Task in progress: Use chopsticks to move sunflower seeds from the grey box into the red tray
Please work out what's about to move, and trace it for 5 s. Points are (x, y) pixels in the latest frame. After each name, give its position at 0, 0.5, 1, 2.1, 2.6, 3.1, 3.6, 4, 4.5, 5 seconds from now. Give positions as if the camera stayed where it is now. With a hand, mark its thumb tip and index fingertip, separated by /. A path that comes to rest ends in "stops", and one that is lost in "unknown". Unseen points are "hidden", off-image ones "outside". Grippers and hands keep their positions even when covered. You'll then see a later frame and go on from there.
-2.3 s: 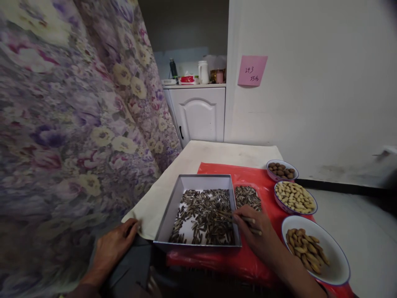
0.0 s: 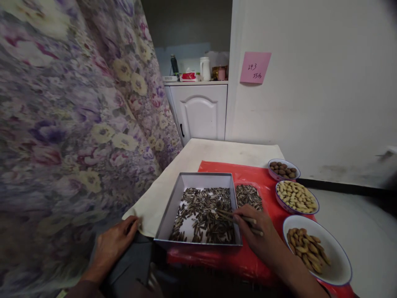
pair of wooden chopsticks: (240, 219) (241, 219) (299, 214) (245, 234) (238, 228) (237, 228) (241, 226) (243, 225) (244, 225) (252, 211)
grey square box: (202, 210) (202, 210) (202, 210) (202, 210) (202, 210) (199, 205) (205, 202) (212, 199) (213, 195) (211, 194)
right hand: (238, 216)/(232, 222) (239, 214)/(234, 221) (292, 208)/(286, 204) (249, 234)/(241, 227) (244, 230)/(239, 223) (246, 225)/(238, 224) (254, 226)/(244, 225) (257, 226)/(248, 225) (259, 228)/(250, 226) (258, 206)/(249, 210)

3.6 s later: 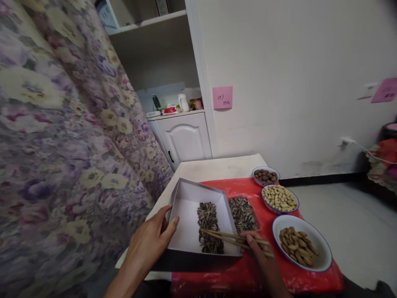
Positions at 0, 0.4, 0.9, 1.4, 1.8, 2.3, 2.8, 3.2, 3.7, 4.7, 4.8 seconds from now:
pair of wooden chopsticks: (237, 240) (239, 239) (241, 239) (243, 222) (246, 217) (262, 207) (263, 207) (242, 218) (244, 217) (270, 209) (261, 210)
grey square box: (199, 223) (204, 219) (205, 215) stops
left hand: (175, 218)/(172, 207) (184, 251)/(186, 229) (197, 249)/(196, 248) (199, 249)/(195, 250) (203, 247)/(198, 250) (204, 246)/(199, 246) (205, 245)/(199, 247) stops
right hand: (247, 236)/(241, 239) (251, 236)/(245, 238) (254, 238)/(248, 239) (246, 217)/(241, 222) (250, 211)/(245, 215) (272, 199)/(267, 201) (269, 201)/(264, 204) (243, 211)/(238, 216) (245, 211)/(242, 217) (272, 204)/(267, 204) (265, 206)/(260, 206)

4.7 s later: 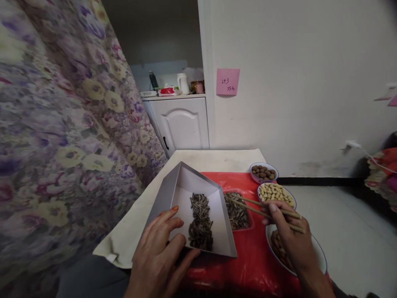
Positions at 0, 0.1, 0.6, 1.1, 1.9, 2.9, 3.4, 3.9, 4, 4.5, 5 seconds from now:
pair of wooden chopsticks: (265, 211) (256, 211) (229, 221) (239, 218) (236, 222) (250, 216) (238, 221) (258, 214) (272, 213) (244, 219) (235, 222)
right hand: (268, 206)/(263, 205) (261, 207)/(255, 206) (231, 215)/(227, 224) (240, 211)/(235, 218) (236, 213)/(232, 223) (256, 210)/(250, 211) (240, 214)/(237, 224) (263, 208)/(257, 206) (271, 207)/(265, 205) (248, 213)/(241, 217) (236, 215)/(232, 225)

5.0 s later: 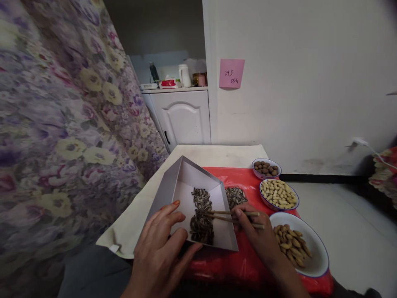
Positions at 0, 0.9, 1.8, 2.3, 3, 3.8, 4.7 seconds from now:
pair of wooden chopsticks: (236, 217) (244, 213) (235, 215) (253, 208) (242, 217) (244, 217) (240, 214)
right hand: (237, 210)/(234, 219) (248, 206)/(240, 207) (239, 208)/(235, 216) (260, 204)/(253, 203) (244, 209)/(241, 218) (246, 208)/(242, 217) (242, 209)/(237, 212)

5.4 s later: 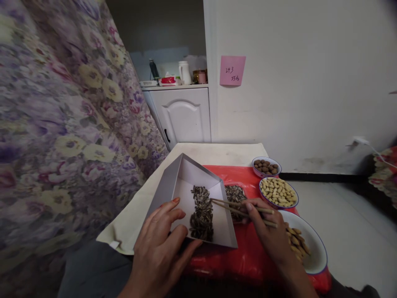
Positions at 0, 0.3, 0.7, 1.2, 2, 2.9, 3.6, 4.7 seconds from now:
pair of wooden chopsticks: (244, 209) (260, 204) (235, 211) (240, 208) (239, 208) (236, 210) (251, 204) (235, 210)
right hand: (248, 205)/(241, 205) (265, 202)/(258, 200) (236, 206)/(231, 212) (244, 203)/(238, 205) (243, 203)/(238, 205) (238, 205)/(232, 209) (256, 202)/(250, 202) (237, 206)/(232, 210)

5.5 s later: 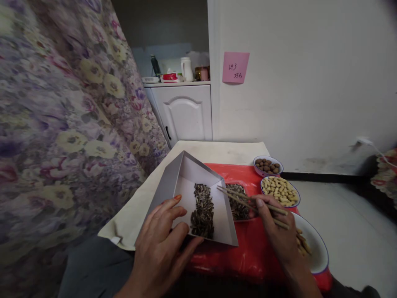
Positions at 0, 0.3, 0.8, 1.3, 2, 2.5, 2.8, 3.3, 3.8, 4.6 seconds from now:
pair of wooden chopsticks: (252, 203) (231, 209) (231, 209) (231, 209) (253, 202) (230, 208) (235, 208) (261, 200) (239, 209) (241, 206)
right hand: (257, 201)/(251, 201) (233, 206)/(227, 209) (234, 205)/(229, 208) (233, 206)/(228, 210) (258, 201)/(252, 201) (232, 204)/(227, 207) (237, 204)/(232, 207) (267, 198)/(262, 196) (242, 204)/(237, 208) (245, 203)/(240, 206)

